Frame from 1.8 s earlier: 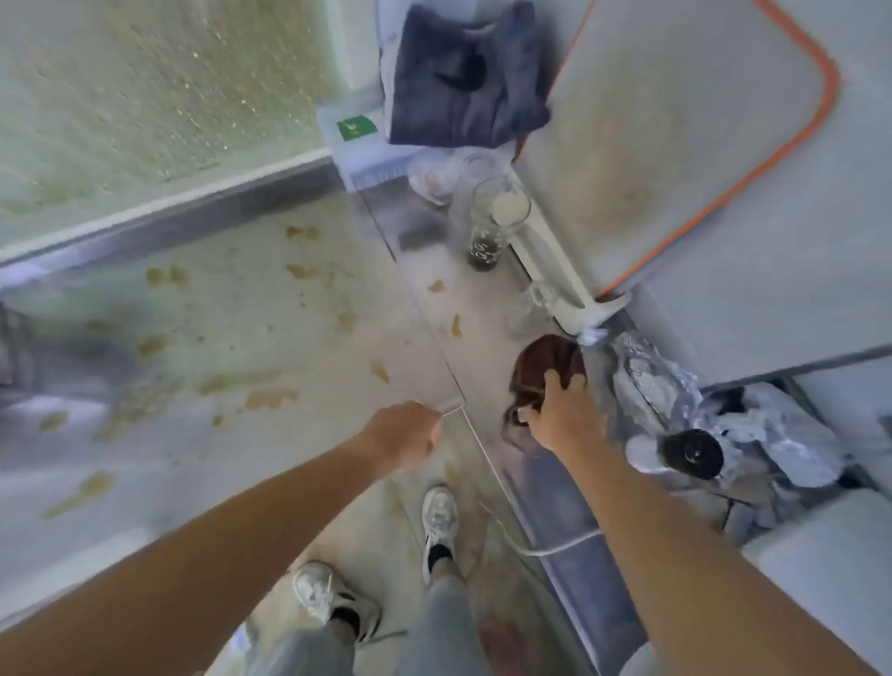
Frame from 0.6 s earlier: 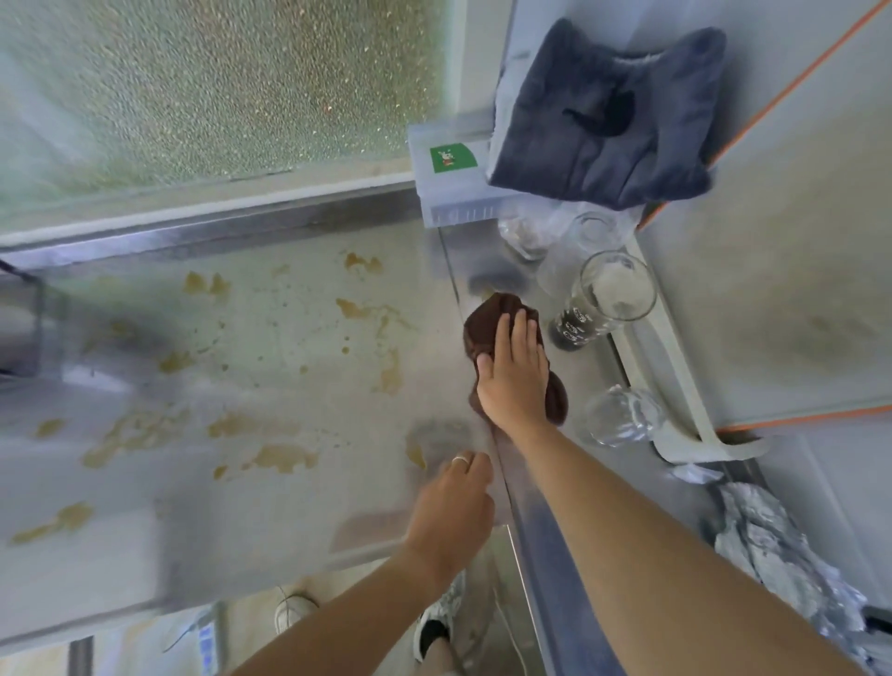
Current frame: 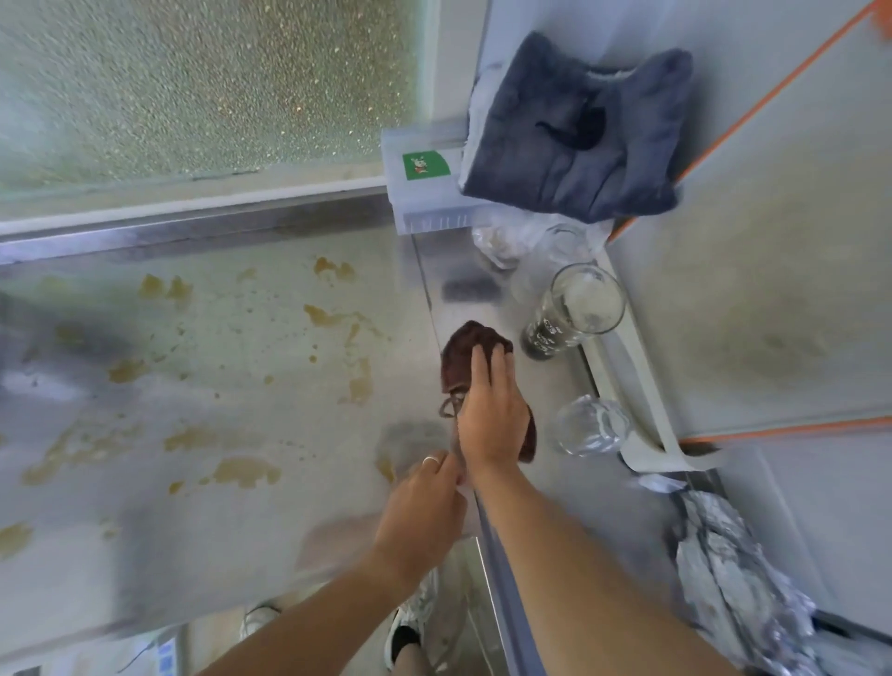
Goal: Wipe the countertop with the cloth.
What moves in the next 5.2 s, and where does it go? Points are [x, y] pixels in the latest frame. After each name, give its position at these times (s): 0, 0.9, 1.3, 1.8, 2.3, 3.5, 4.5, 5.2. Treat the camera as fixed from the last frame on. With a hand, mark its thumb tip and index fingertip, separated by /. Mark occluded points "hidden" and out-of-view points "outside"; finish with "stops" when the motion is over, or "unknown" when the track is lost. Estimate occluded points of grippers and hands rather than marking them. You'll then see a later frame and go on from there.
brown cloth: [481, 376] [470, 362] [485, 463] [409, 467] [380, 350] [355, 285] [358, 414] [282, 315]
left hand: [449, 485]/[459, 477] [440, 515]/[454, 507] [434, 525]/[448, 503] [354, 538]/[364, 528] [344, 530]/[346, 526] [381, 499]/[375, 498] [296, 601]/[321, 554] [266, 604]/[290, 551]
right hand: [477, 399]/[479, 359] [465, 376]/[447, 337] [476, 482]/[463, 444] [392, 492]/[406, 441] [353, 364]/[359, 321] [310, 279]/[318, 246] [324, 425]/[312, 387] [241, 317]/[231, 287]

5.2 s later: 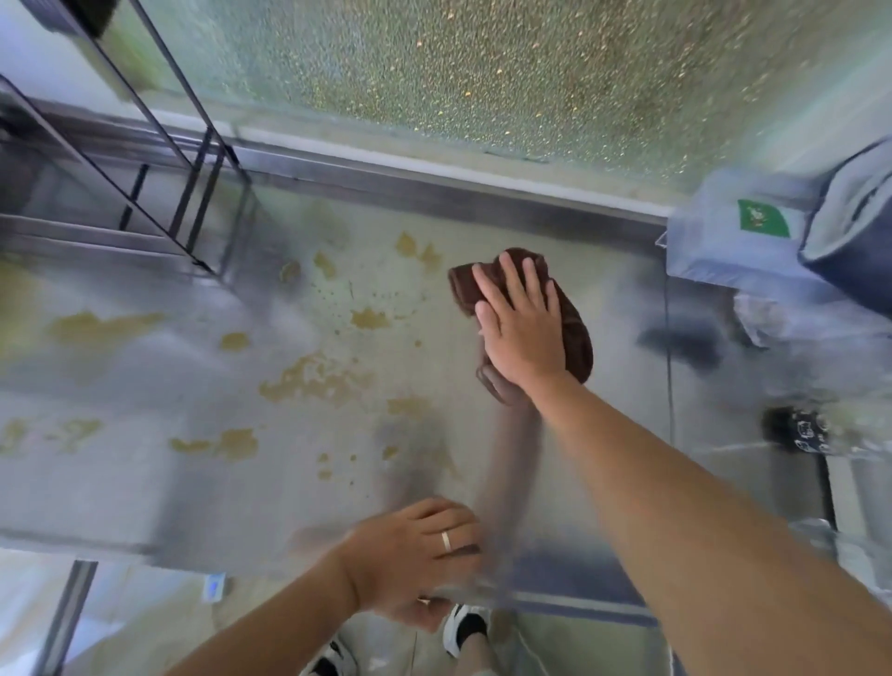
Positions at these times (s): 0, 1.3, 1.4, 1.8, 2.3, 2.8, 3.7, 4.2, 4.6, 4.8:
brown cloth: [524, 314] [451, 330] [449, 389] [500, 372] [508, 310] [460, 371] [470, 393] [577, 284] [444, 317] [524, 299]
left hand: [446, 605]/[477, 559] [411, 594]/[417, 531] [410, 595]/[416, 532] [466, 570]/[470, 534] [486, 526]/[481, 505] [481, 525]/[479, 494] [509, 533]/[517, 494] [542, 474]/[540, 441] [541, 475]/[545, 444] [539, 470]/[535, 440]
right hand: [486, 302]/[480, 268] [415, 335]/[403, 303] [422, 392]/[396, 367] [554, 323]/[564, 293] [493, 306]/[502, 268] [439, 375]/[421, 350] [456, 354]/[440, 343] [571, 265]/[590, 241] [429, 317]/[409, 286] [522, 298]/[503, 262]

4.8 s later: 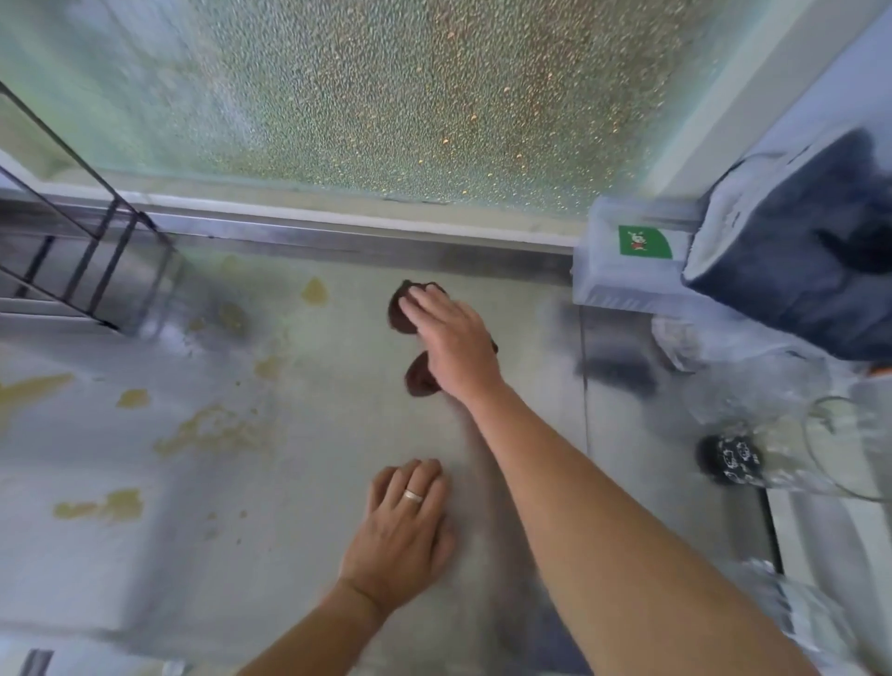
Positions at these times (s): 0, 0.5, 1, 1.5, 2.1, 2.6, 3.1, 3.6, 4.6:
brown cloth: [435, 337] [417, 393] [468, 384] [509, 415] [514, 399] [374, 473] [348, 430] [366, 435] [247, 498]
left hand: [445, 520]/[444, 486] [441, 519]/[439, 489] [438, 520]/[437, 493] [434, 521]/[435, 502] [407, 532]/[412, 511] [374, 564]/[376, 542] [336, 567]/[335, 543] [299, 584]/[294, 560] [175, 575]/[161, 563]
right hand: [434, 337]/[409, 303] [417, 385]/[390, 368] [472, 375]/[447, 352] [515, 411]/[489, 381] [514, 393]/[501, 352] [383, 466]/[349, 469] [346, 427]/[306, 415] [367, 432]/[344, 387] [232, 497]/[207, 457]

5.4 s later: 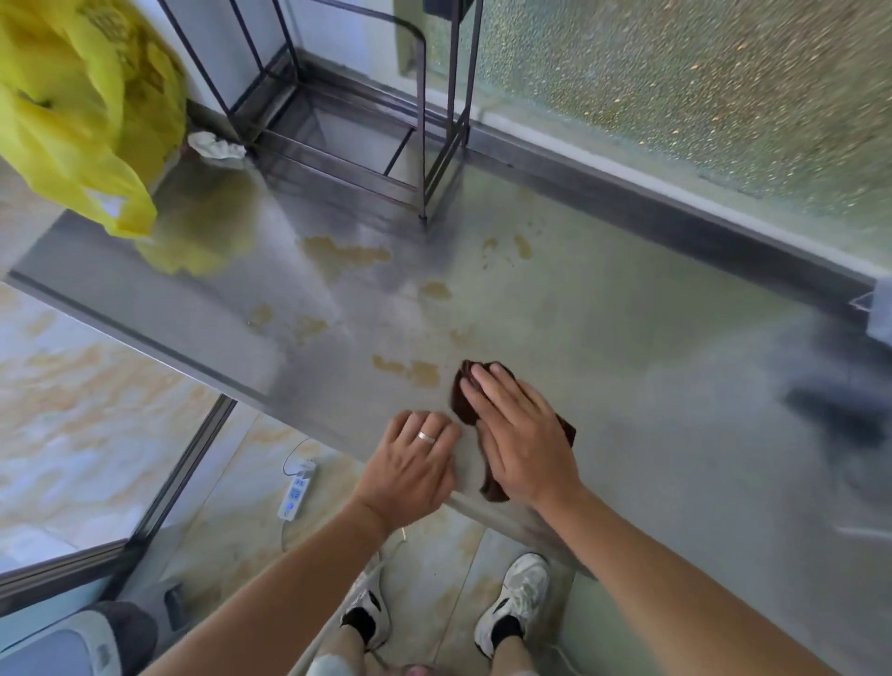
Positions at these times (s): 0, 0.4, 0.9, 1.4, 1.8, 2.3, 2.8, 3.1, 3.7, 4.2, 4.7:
brown cloth: [502, 422] [519, 304] [553, 316] [464, 349] [554, 321] [507, 277] [569, 269] [536, 223] [531, 296] [442, 356] [418, 328]
left hand: [450, 456]/[449, 434] [442, 453]/[438, 420] [395, 436]/[381, 407] [396, 437]/[380, 408] [395, 433]/[378, 407] [406, 432]/[394, 405] [577, 441]/[575, 403] [578, 444]/[580, 405] [550, 432]/[548, 402] [391, 421]/[388, 407] [360, 397]/[360, 385]
right hand: [486, 418]/[473, 378] [505, 293]/[508, 260] [548, 301]/[547, 270] [448, 345]/[430, 318] [546, 311]/[537, 277] [499, 263]/[480, 243] [564, 259]/[551, 232] [528, 213]/[515, 186] [526, 286]/[505, 262] [417, 351]/[426, 319] [384, 317]/[423, 286]

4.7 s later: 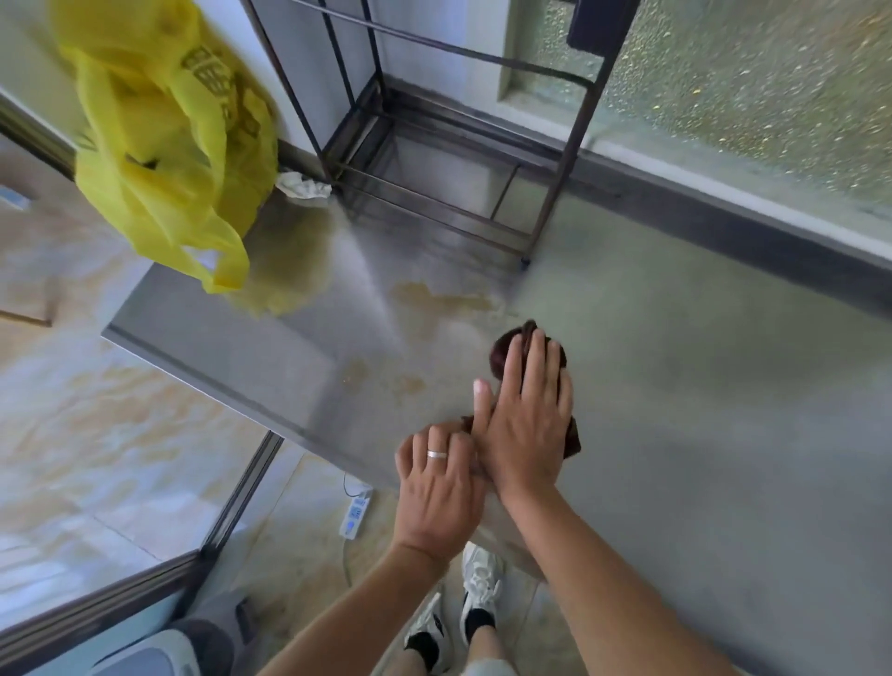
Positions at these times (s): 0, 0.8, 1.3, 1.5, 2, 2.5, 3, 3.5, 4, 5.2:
brown cloth: [527, 390] [463, 315] [432, 310] [367, 326] [460, 350] [386, 360] [417, 346] [367, 331] [449, 361] [438, 410]
left hand: [468, 469]/[465, 454] [357, 388]/[351, 369] [304, 359]/[310, 338] [300, 354]/[310, 336] [299, 345]/[311, 334] [292, 346]/[302, 332] [295, 345]/[302, 336] [296, 346]/[303, 338] [294, 347]/[301, 337] [298, 353]/[303, 343]
right hand: [489, 378]/[529, 341] [424, 311]/[442, 271] [394, 293]/[423, 269] [328, 320]/[350, 287] [437, 324]/[473, 301] [397, 342]/[390, 327] [413, 343]/[454, 339] [374, 267]/[411, 251] [436, 395]/[458, 321] [411, 401]/[444, 368]

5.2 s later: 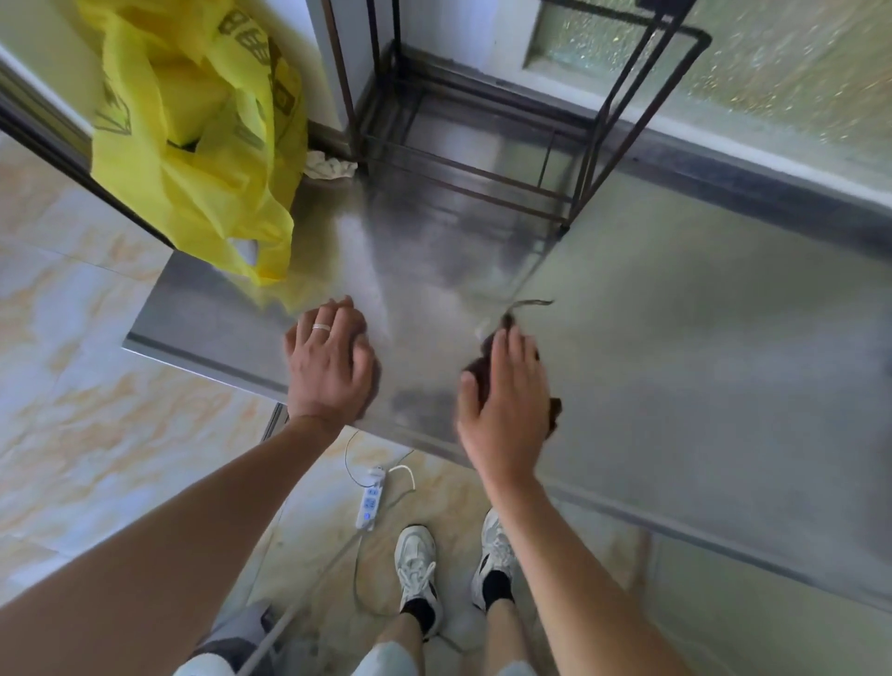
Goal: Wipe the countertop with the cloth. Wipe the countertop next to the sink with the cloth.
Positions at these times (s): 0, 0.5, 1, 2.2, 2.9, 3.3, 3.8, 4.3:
brown cloth: [506, 379] [609, 396] [490, 293] [411, 353] [710, 471] outside outside outside
left hand: [360, 340]/[359, 329] [363, 335]/[353, 327] [365, 334]/[358, 327] [352, 332]/[355, 328] [601, 460]/[593, 442] [781, 499]/[766, 484] outside outside
right hand: [479, 374]/[504, 338] [597, 381]/[609, 353] [462, 279]/[478, 252] [384, 337]/[394, 311] [691, 455]/[703, 419] [882, 507]/[891, 473] outside outside

